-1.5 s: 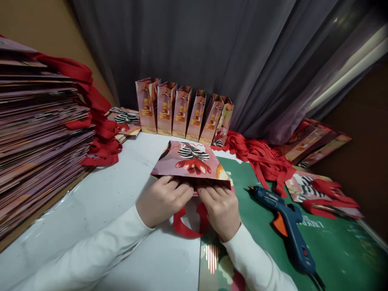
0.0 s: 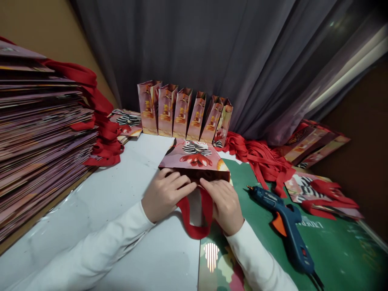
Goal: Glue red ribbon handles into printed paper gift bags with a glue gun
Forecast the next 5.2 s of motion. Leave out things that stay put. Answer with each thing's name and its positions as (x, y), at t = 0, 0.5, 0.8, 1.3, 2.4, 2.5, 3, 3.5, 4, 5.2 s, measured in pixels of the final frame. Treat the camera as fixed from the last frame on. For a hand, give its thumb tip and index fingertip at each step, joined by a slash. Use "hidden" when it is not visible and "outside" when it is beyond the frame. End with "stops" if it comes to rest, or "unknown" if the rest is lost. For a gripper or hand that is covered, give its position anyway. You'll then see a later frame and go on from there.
pink printed gift bag with red handle: (195, 160) (192, 161) (192, 162) (191, 163) (180, 157) (181, 158) (188, 161) (189, 159) (191, 162) (194, 164)
left hand: (187, 188)/(196, 186) (191, 190)/(197, 190) (194, 193)/(197, 193) (188, 189)/(193, 186) (180, 178)/(187, 174) (183, 179)/(188, 176) (180, 184)/(184, 184) (169, 176)/(172, 177) (168, 184)/(176, 183) (182, 187)/(175, 190)
right hand: (208, 192)/(197, 184) (207, 196)/(195, 189) (202, 190)/(197, 186) (204, 191)/(198, 184) (226, 188)/(220, 178) (212, 195)/(200, 184) (207, 187)/(201, 184) (216, 181)/(209, 180) (219, 185)/(211, 180) (208, 189)/(207, 187)

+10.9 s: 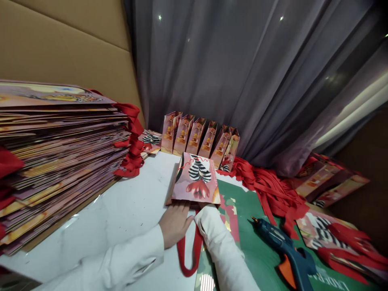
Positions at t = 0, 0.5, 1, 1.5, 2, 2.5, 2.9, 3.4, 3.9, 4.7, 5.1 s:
pink printed gift bag with red handle: (196, 179) (193, 177) (192, 180) (192, 180) (192, 181) (193, 181) (191, 183) (187, 183) (190, 183) (193, 190) (192, 192)
left hand: (191, 214)/(192, 205) (185, 214)/(188, 200) (184, 214)/(189, 205) (184, 216)/(190, 204) (183, 215)/(183, 204) (181, 210)/(176, 207) (176, 210)/(172, 210) (157, 208)/(167, 205) (159, 193)/(162, 199) (168, 208)/(170, 214) (175, 210)/(180, 210)

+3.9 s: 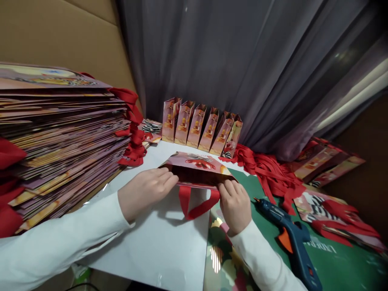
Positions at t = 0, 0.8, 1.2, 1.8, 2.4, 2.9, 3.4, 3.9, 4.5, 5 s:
pink printed gift bag with red handle: (196, 168) (200, 175) (200, 176) (186, 185) (182, 181) (181, 182) (179, 175) (185, 161) (181, 164) (181, 166)
red ribbon strip: hidden hidden hidden hidden hidden hidden hidden hidden (225, 167) (237, 171)
left hand: (166, 179)/(170, 184) (177, 192)/(178, 197) (185, 193)/(189, 193) (190, 179)/(201, 176) (186, 167)/(185, 164) (183, 167)/(183, 163) (186, 163)/(186, 159) (194, 191)/(196, 192) (201, 196)/(203, 191) (205, 171)/(206, 162)
right hand: (219, 186)/(217, 190) (215, 197)/(210, 198) (216, 197)/(215, 202) (212, 201)/(208, 192) (203, 179)/(197, 183) (202, 179)/(193, 180) (232, 180)/(231, 185) unknown

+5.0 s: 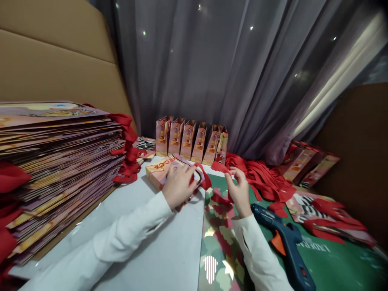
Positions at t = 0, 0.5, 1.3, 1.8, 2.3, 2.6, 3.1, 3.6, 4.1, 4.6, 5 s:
pink printed gift bag with red handle: (173, 178) (174, 178) (175, 178) (171, 173) (175, 169) (182, 168) (183, 162) (187, 165) stops
red ribbon strip: (224, 178) (220, 200) (221, 205) (225, 215) (221, 222) (220, 219) (222, 217) (223, 217) stops
right hand: (226, 173)/(228, 176) (191, 193)/(197, 196) (195, 193)/(194, 195) (194, 202)/(193, 203) (178, 209)/(176, 209) (189, 195)/(187, 195) (192, 192)/(191, 196) (194, 192)/(193, 196) (195, 191)/(194, 198) (194, 194)/(194, 195) (196, 195)/(196, 198)

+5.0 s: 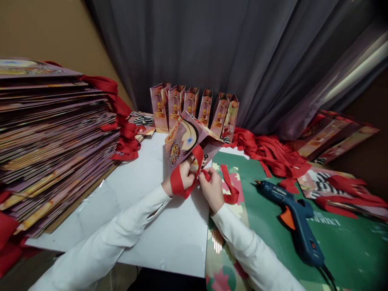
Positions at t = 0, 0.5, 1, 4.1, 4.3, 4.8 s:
pink printed gift bag with red handle: (191, 141) (190, 141) (192, 143) hidden (184, 147) (185, 148)
red ribbon strip: (232, 197) (232, 197) (233, 196) (201, 196) stops
right hand: (201, 173)/(201, 176) (197, 173)/(199, 174) (196, 176)/(195, 172) (200, 172)/(200, 181) (200, 171)/(203, 184) (201, 173)/(206, 181)

